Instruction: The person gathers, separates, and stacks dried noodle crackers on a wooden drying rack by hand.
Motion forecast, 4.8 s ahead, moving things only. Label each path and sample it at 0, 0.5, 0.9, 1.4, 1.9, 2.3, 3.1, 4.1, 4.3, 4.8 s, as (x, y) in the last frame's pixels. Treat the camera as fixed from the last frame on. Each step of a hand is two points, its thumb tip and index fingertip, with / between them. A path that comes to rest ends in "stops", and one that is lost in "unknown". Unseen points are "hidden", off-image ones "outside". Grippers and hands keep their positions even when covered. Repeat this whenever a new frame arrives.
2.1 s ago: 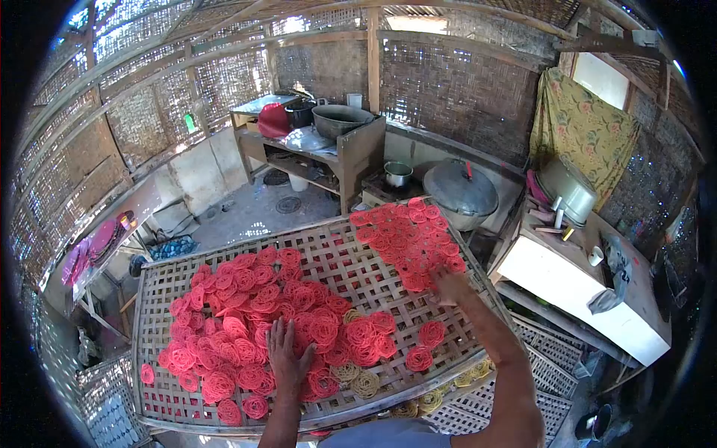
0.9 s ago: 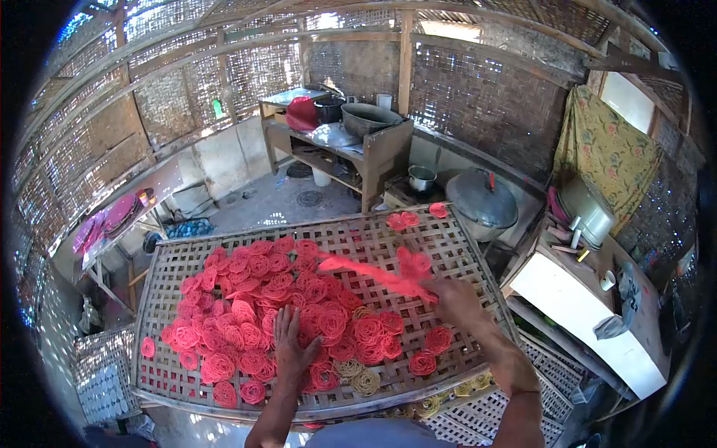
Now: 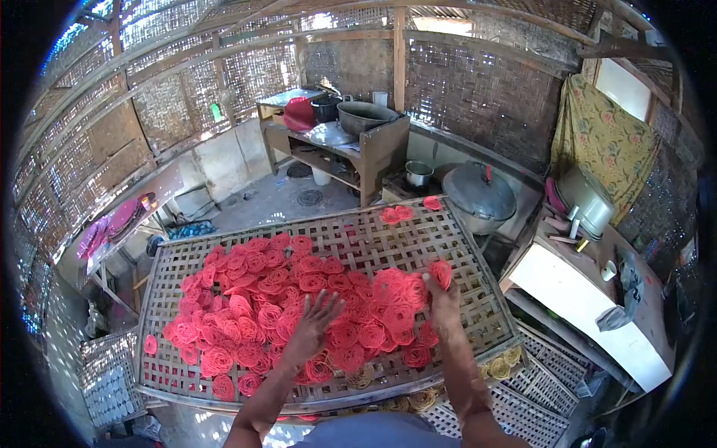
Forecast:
sheet of stuck-together red noodle crackers: (394, 300) (352, 323) (340, 324) (327, 322) (306, 322) (399, 308) (349, 299) (334, 313) (331, 310) (353, 312)
left hand: (331, 328)/(344, 301) (338, 311)/(340, 311) (308, 307)/(314, 312) (295, 304)/(302, 306) (269, 308)/(254, 302) (281, 327)/(269, 314) (340, 287)/(323, 261) (308, 286)/(315, 285) (300, 287)/(309, 288) (323, 294)/(312, 288)
right hand: (427, 278)/(429, 266) (373, 299)/(375, 284) (367, 295)/(371, 281) (322, 321)/(322, 309) (298, 322)/(303, 303) (413, 298)/(431, 281) (376, 281)/(373, 273) (341, 284)/(345, 276) (346, 284)/(351, 274) (370, 274)/(366, 269)

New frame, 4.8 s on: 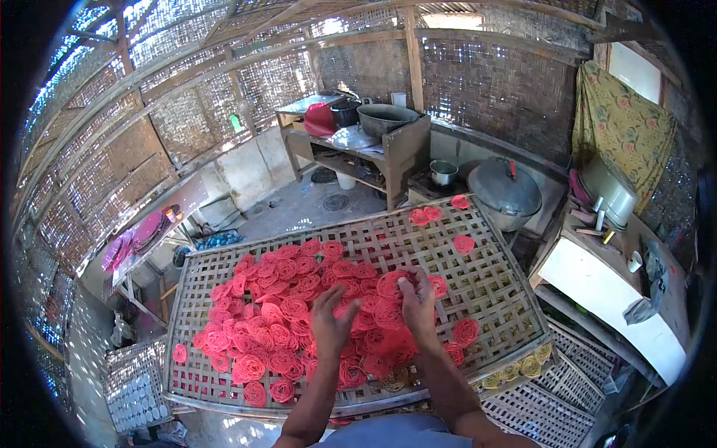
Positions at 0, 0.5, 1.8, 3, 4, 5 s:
sheet of stuck-together red noodle crackers: (388, 316) (382, 307) (359, 316) (370, 289) (364, 306) (355, 303)
left hand: (357, 299)/(346, 293) (381, 308)/(374, 308) (308, 302)/(302, 296) (349, 314)/(334, 295) (348, 287)/(347, 285) (337, 290)/(342, 291)
right hand: (403, 277)/(399, 271) (403, 282)/(399, 275) (406, 295)/(413, 286) (393, 299)/(395, 285) (367, 305)/(380, 277) (369, 300)/(380, 282)

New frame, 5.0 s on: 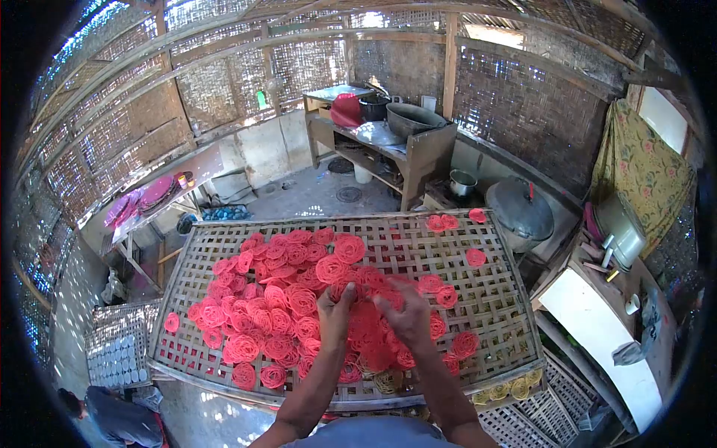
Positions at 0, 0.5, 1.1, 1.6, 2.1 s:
sheet of stuck-together red noodle crackers: (365, 300) (379, 316) (395, 313) (384, 311) (388, 307)
left hand: (350, 285)/(354, 286) (345, 280)/(348, 283) (362, 321)/(356, 308) (367, 289)/(371, 289) (380, 325)/(373, 315)
right hand: (380, 299)/(393, 282) (381, 311)/(379, 311) (408, 284)/(414, 307) (396, 289)/(386, 294) (398, 281)/(390, 288)

